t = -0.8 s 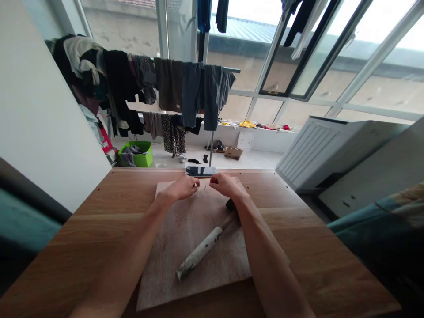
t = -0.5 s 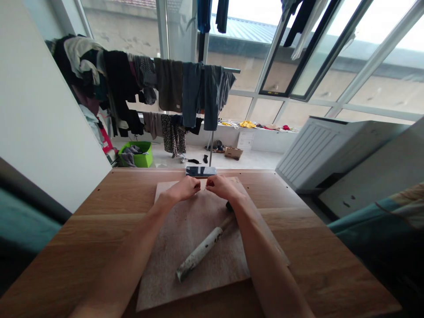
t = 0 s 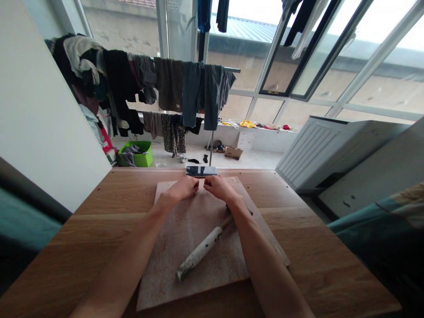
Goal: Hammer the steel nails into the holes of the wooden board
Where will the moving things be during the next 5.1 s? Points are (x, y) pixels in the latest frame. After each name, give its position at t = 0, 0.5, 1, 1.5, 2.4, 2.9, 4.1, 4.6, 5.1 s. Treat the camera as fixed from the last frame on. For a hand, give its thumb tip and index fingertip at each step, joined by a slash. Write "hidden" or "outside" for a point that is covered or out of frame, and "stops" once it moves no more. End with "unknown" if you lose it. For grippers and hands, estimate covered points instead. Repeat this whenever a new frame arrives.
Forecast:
wooden board with holes: (197, 237) (197, 237) (197, 237) (197, 237) (197, 237) (197, 237) (167, 240) (131, 239) (143, 236)
bunch of steel nails: (201, 186) (200, 187) (200, 186) (200, 189) (193, 198) stops
left hand: (197, 188)/(197, 191) (200, 189)/(198, 192) (198, 190)/(200, 193) (198, 191)/(199, 192) (230, 228)/(230, 220) (223, 239)/(225, 226) (137, 274)/(145, 244) (39, 271)/(55, 240) (45, 268)/(53, 239)
right hand: (206, 186)/(205, 188) (206, 188)/(205, 190) (205, 190)/(202, 192) (201, 190)/(199, 190) (218, 175)/(218, 171) (215, 174)/(214, 169) (211, 190)/(212, 182) (185, 198)/(183, 188) (196, 201)/(190, 201)

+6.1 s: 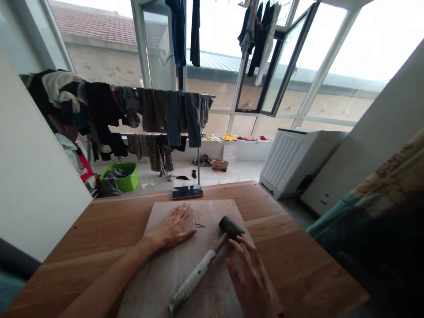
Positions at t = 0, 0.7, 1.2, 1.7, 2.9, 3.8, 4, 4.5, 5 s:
rubber mallet with white handle: (209, 258) (209, 258) (212, 254) (232, 266) (238, 229) stops
bunch of steel nails: (193, 223) hidden hidden hidden hidden hidden hidden (216, 227) (215, 230)
left hand: (196, 231)/(194, 209) (219, 226)/(222, 216) (217, 227)/(221, 219) (213, 223)/(214, 215) (215, 233)/(226, 230) (216, 228)/(217, 229) (216, 227)/(218, 229) (217, 231)/(216, 227) (211, 239)/(219, 228)
right hand: (234, 257)/(232, 238) (230, 258)/(227, 240) (222, 247)/(221, 234) (231, 242)/(231, 238) (227, 208)/(226, 207) stops

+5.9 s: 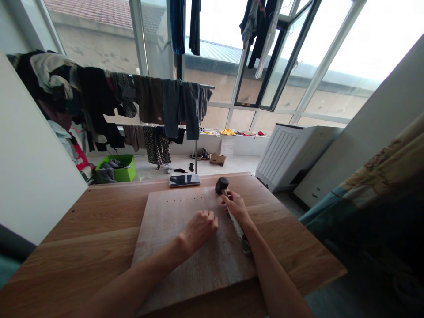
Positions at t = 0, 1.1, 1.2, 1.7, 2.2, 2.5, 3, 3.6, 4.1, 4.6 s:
left hand: (211, 222)/(211, 225) (212, 220)/(211, 222) (212, 220)/(211, 222) (209, 221)/(213, 221) (209, 217)/(216, 217) (210, 213)/(214, 215) (211, 212)/(214, 214) (212, 213)/(215, 215) (212, 212)/(213, 212) (213, 198)/(216, 198)

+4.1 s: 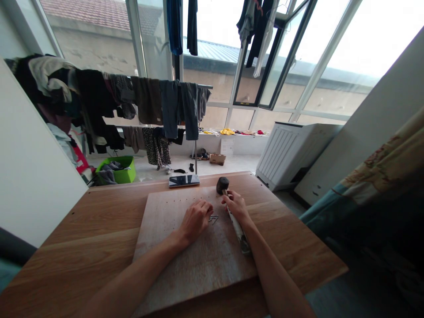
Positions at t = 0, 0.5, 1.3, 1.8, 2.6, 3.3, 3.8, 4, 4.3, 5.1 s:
left hand: (211, 212)/(213, 212) (212, 198)/(215, 198) (214, 197)/(217, 196) stops

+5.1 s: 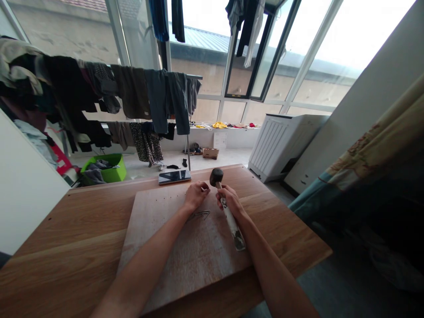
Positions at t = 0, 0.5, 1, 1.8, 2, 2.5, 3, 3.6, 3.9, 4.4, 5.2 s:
left hand: (209, 190)/(209, 190) (209, 190)/(209, 191) (209, 190)/(209, 191) (208, 190)/(210, 190) (208, 189)/(210, 190) (207, 190)/(209, 190) (208, 190)/(210, 191) (208, 190)/(210, 191) (208, 191)/(210, 191) (208, 191)/(210, 191) (204, 214)/(205, 214)

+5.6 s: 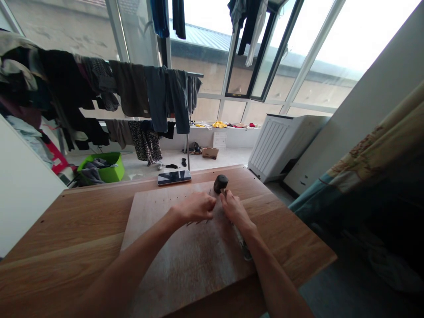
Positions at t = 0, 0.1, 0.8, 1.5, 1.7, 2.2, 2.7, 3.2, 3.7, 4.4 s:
rubber mallet with white handle: (233, 218) (233, 217) (233, 218) (224, 216) (224, 216) (225, 217) (228, 215) stops
steel nail: (215, 203) (211, 185) (202, 189) stops
left hand: (209, 210)/(210, 211) (209, 193)/(212, 189) (202, 191)/(203, 189) (201, 193)/(203, 183) (201, 192)/(203, 183) (201, 193)/(204, 183) (204, 189)/(200, 184) (206, 221)/(205, 220) (198, 195)/(198, 191) (194, 193)/(196, 192)
right hand: (222, 195)/(222, 196) (222, 195)/(221, 196) (223, 195)/(220, 196) (212, 196)/(206, 189) (213, 196)/(208, 189) (212, 197)/(207, 191) (222, 194)/(217, 194) (221, 195)/(217, 195) (221, 195)/(217, 195) (220, 195)/(217, 192)

